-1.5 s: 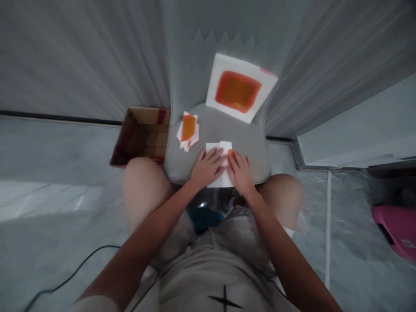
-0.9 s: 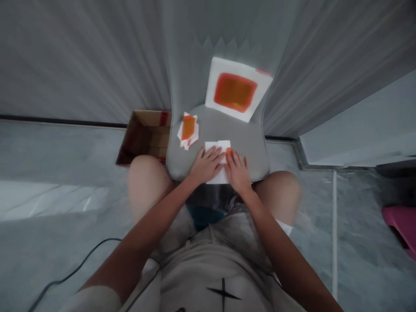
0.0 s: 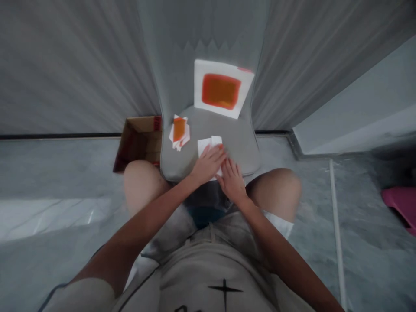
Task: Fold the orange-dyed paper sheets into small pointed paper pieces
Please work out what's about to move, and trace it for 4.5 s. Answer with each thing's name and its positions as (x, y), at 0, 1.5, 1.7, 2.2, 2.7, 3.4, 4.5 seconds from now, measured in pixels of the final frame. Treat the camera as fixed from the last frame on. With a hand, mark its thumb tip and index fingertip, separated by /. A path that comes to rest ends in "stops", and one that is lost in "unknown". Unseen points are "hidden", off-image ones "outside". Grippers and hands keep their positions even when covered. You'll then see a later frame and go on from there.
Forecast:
white paper with an orange stripe: (211, 158) (211, 159) (211, 160) (211, 159) (209, 159) (210, 159) (214, 148)
left hand: (220, 162)/(226, 153) (214, 173)/(220, 166) (216, 181)/(219, 168) (211, 180)/(216, 171) (212, 182)/(215, 172) (218, 167)/(219, 156) (216, 149)/(220, 142)
right hand: (217, 175)/(221, 161) (227, 172)/(227, 166) (226, 175)/(224, 166) (223, 183)/(220, 168) (221, 181)/(217, 167) (223, 159)/(222, 154) (218, 132)/(219, 134)

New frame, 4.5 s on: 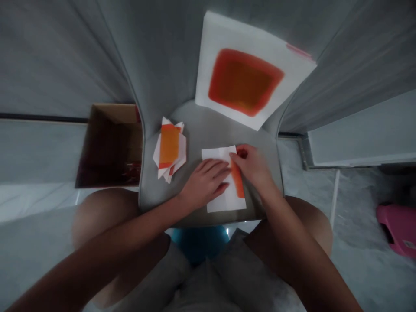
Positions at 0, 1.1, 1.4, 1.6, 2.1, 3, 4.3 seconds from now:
left hand: (227, 183)/(233, 171) (224, 165)/(222, 155) (224, 164)/(222, 152) (223, 161)/(222, 151) (222, 161)/(223, 147) (219, 166)/(225, 153) (217, 167)/(228, 154)
right hand: (231, 152)/(231, 154) (233, 152)/(230, 151) (234, 155)/(229, 153) (235, 158)/(226, 154) (230, 162)/(220, 159) (229, 167)/(219, 165) (228, 172)/(220, 162)

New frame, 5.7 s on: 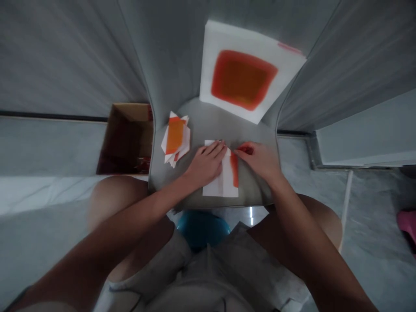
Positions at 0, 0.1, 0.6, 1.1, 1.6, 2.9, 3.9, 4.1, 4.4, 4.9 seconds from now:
white paper with an orange stripe: (221, 170) (221, 171) (218, 174) (228, 190) (236, 197) (221, 179) (208, 177) stops
left hand: (220, 161)/(228, 147) (219, 159)/(227, 147) (222, 146)/(227, 141) (226, 163)/(222, 166) (227, 172)/(223, 175) (199, 188)/(202, 186) (199, 201)/(204, 194) (197, 198)/(199, 193) (199, 202)/(200, 198) (204, 204)/(202, 201)
right hand: (235, 150)/(235, 151) (232, 150)/(235, 151) (225, 152)/(230, 155) (227, 169)/(230, 170) (227, 173)/(229, 176) (214, 200)/(207, 193) (210, 201)/(207, 198) (208, 201)/(207, 198) (203, 195)/(208, 194) (213, 197)/(213, 194)

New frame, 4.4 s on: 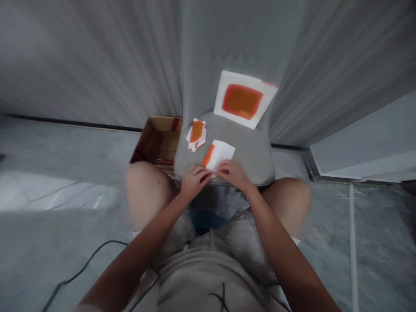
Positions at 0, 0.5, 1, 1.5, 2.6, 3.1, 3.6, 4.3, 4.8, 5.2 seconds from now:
left hand: (211, 175)/(211, 174) (214, 177)/(212, 176) (213, 176)/(213, 175) (212, 178)/(215, 174) (215, 190)/(218, 173) (215, 194)/(219, 177) (213, 189)/(218, 175) (205, 186)/(215, 177) (206, 193)/(216, 180) (205, 194)/(216, 181)
right hand: (214, 172)/(217, 174) (221, 175)/(221, 174) (222, 170)/(223, 173) (222, 169)/(224, 172) (219, 184)/(215, 172) (223, 184)/(221, 171) (225, 182)/(221, 171) (226, 181)/(221, 171) (217, 185)/(215, 172) (213, 188)/(215, 172)

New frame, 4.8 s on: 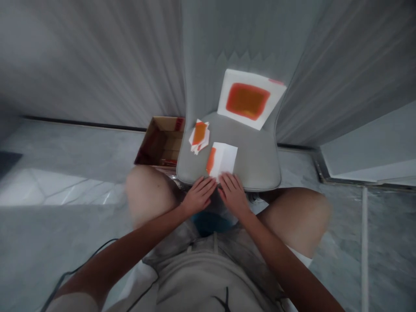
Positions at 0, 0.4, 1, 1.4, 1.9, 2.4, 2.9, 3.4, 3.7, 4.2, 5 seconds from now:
left hand: (209, 196)/(219, 183) (208, 197)/(219, 184) (214, 169)/(222, 161) (223, 160)/(228, 152) (226, 160)/(229, 150) (225, 159)/(228, 149) (221, 148)/(226, 144) (221, 150)/(227, 143) stops
right hand: (220, 188)/(218, 175) (216, 191)/(218, 175) (236, 168)/(236, 160) (234, 146)/(236, 148) (232, 145)/(234, 143) (231, 144)/(235, 142) (234, 144)/(230, 143) (230, 149)/(225, 146) stops

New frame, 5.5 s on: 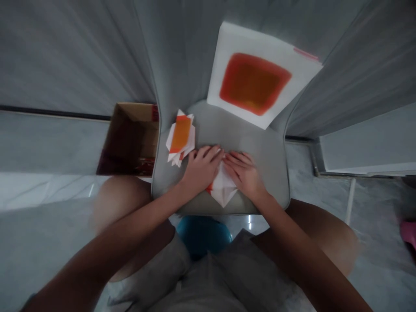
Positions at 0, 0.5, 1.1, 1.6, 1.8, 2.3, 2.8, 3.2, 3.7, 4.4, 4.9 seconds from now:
left hand: (216, 165)/(226, 152) (215, 165)/(225, 151) (216, 164)/(225, 148) (215, 161)/(216, 142) (215, 160)/(215, 143) (213, 161)/(206, 138) (211, 151)/(209, 146) (213, 156)/(213, 154) (215, 160)/(216, 157) (213, 154)/(213, 154) (216, 160)/(218, 157)
right hand: (226, 166)/(219, 160) (238, 176)/(229, 168) (233, 178)/(228, 166) (229, 154)/(227, 152) (223, 153)/(224, 153) (221, 152)/(224, 155) (230, 150)/(233, 154) (230, 161)/(229, 160) (228, 164)/(224, 165) stops

